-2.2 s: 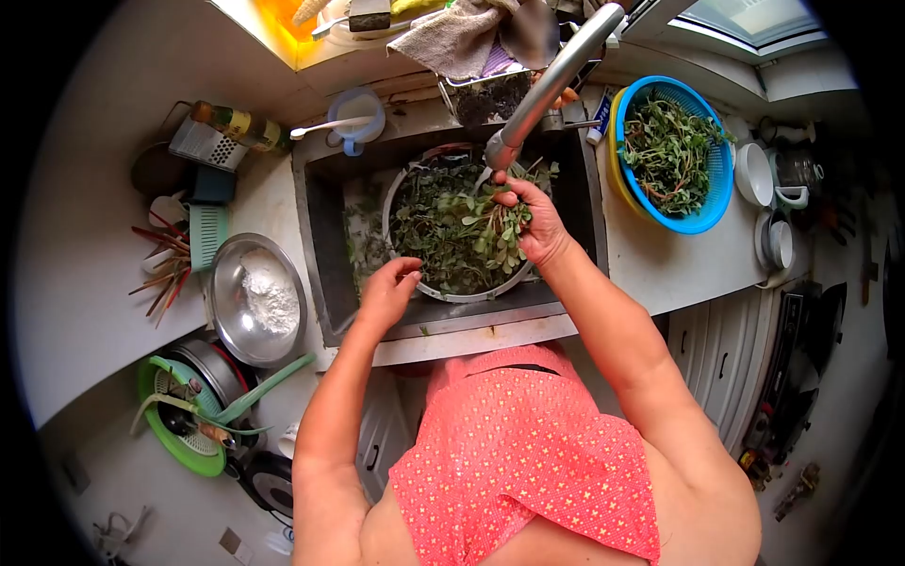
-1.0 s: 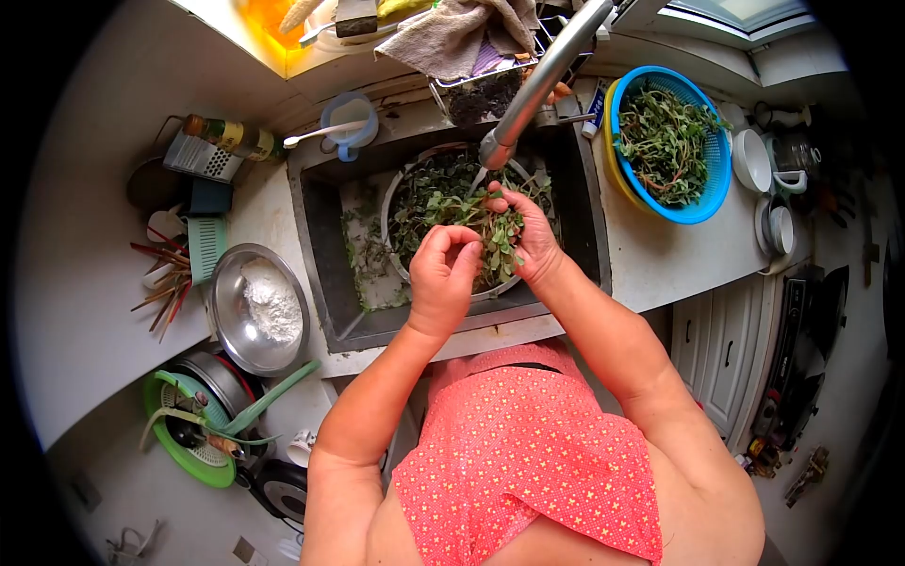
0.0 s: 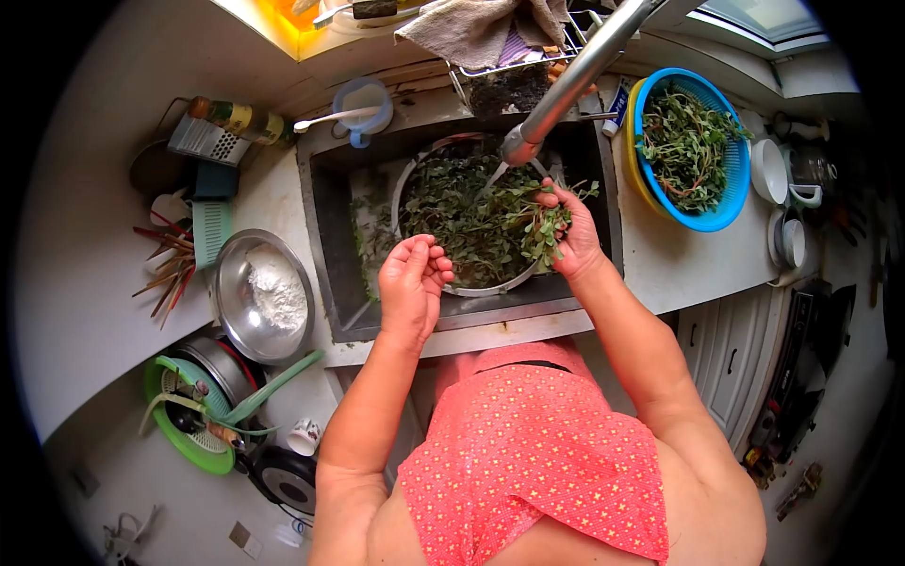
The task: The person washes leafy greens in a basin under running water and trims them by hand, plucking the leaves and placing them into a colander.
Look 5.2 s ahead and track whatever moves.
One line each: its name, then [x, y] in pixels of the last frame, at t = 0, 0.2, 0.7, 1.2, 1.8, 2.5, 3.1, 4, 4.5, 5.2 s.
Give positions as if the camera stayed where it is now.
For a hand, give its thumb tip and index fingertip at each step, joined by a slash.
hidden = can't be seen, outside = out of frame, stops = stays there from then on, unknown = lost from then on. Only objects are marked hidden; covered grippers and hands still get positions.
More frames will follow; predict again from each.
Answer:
large bunch of leafy greens: [542, 226] [549, 221] [558, 209] [568, 196] [705, 224] hidden hidden hidden hidden hidden
left hand: [419, 243]/[427, 243] [407, 251]/[412, 254] [447, 260]/[443, 229] [454, 282]/[447, 257] [436, 301]/[430, 275] [463, 293]/[455, 287] [464, 290]/[459, 287] [464, 276]/[463, 266] [472, 266]/[475, 251] [459, 243]/[460, 240]
right hand: [556, 186]/[550, 183] [565, 183]/[558, 182] [510, 225]/[507, 221] [572, 174]/[567, 169] [716, 219]/[730, 197] [685, 225]/[681, 216] [677, 215]/[682, 195] [549, 260]/[544, 243] [511, 248]/[512, 245] [522, 228]/[529, 227]

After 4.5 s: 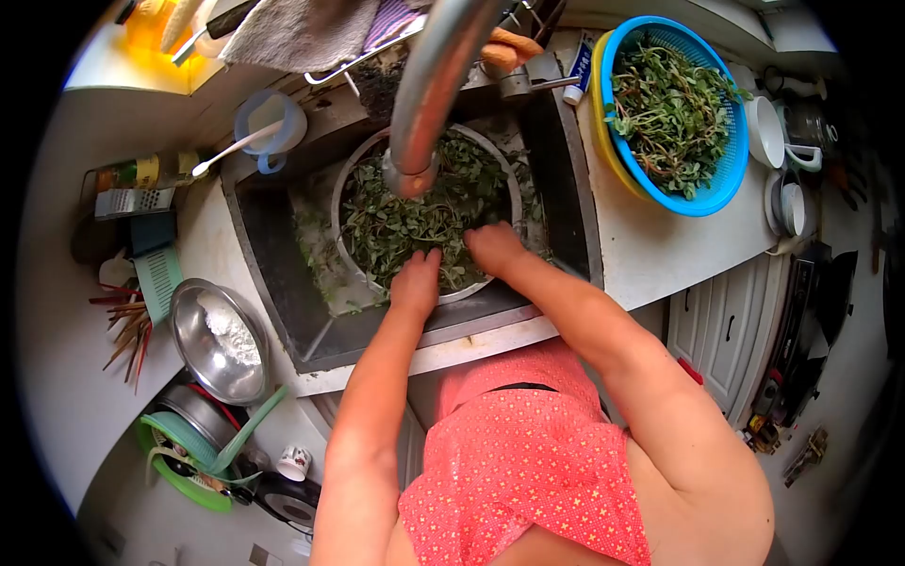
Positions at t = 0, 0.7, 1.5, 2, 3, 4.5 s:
small bunch of leafy green sprigs: hidden [414, 256] [423, 223] [417, 219] [426, 218] [416, 225]
left hand: [430, 270]/[432, 252] [396, 263]/[398, 259] [412, 243]/[414, 220] [398, 223]/[397, 223] [417, 220]/[408, 220] [403, 180]/[413, 181]
right hand: [472, 243]/[473, 239] [470, 235]/[480, 231] [427, 234]/[428, 235] [424, 232]/[430, 228] [428, 211]/[444, 216] [439, 209]/[412, 188]

